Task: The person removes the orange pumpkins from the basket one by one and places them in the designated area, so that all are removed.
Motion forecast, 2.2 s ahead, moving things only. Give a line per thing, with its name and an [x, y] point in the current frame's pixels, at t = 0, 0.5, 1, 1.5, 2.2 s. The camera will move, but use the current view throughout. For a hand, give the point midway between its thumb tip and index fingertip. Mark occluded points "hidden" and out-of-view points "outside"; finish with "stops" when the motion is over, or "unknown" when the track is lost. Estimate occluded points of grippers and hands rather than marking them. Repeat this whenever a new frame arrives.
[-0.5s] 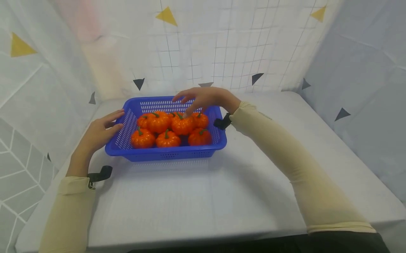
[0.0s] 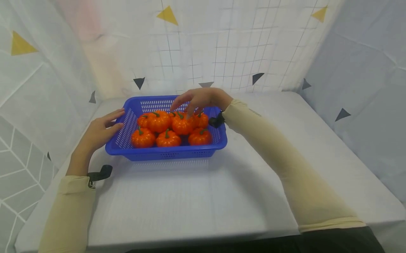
small orange pumpkin: [183, 124] [183, 124] [183, 125] [183, 121] [188, 106]
right hand: [184, 114] [184, 120] [185, 123] [186, 118] [192, 105]

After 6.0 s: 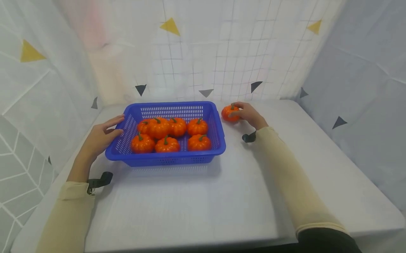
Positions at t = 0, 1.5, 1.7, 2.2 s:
right hand: [234, 110] [234, 99] [231, 95] [220, 93]

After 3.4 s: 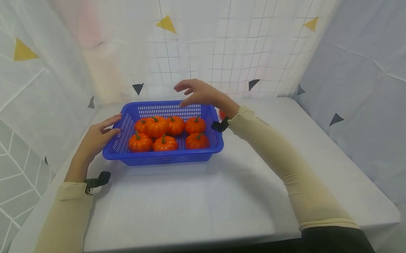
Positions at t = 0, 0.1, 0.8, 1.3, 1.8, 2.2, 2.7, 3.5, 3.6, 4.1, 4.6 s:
small orange pumpkin: [156, 126] [156, 126] [156, 126] [156, 126] [156, 126] [157, 127] [157, 127] [162, 121] [164, 120] [175, 111] [186, 102]
right hand: [180, 98] [178, 98] [165, 107] [162, 115] [161, 121] [160, 124] [158, 125] [165, 119] [166, 117] [178, 108] [189, 99]

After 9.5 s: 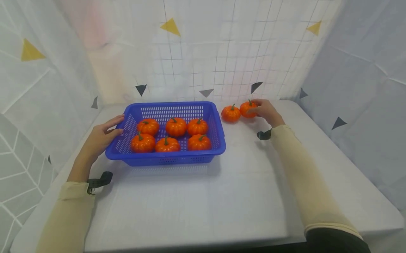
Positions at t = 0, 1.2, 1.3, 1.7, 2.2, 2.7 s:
right hand: [253, 106] [254, 106] [255, 105] [255, 96] [243, 85] [228, 85]

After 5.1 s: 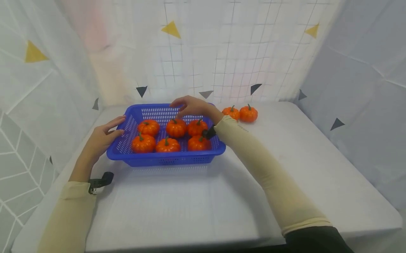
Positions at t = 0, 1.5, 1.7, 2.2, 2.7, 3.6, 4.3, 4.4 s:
small orange pumpkin: [176, 129] [177, 130] [176, 130] [177, 130] [178, 124] [184, 108] [202, 99] [206, 99]
right hand: [176, 114] [178, 125] [178, 126] [179, 128] [178, 121] [186, 104] [204, 95] [207, 94]

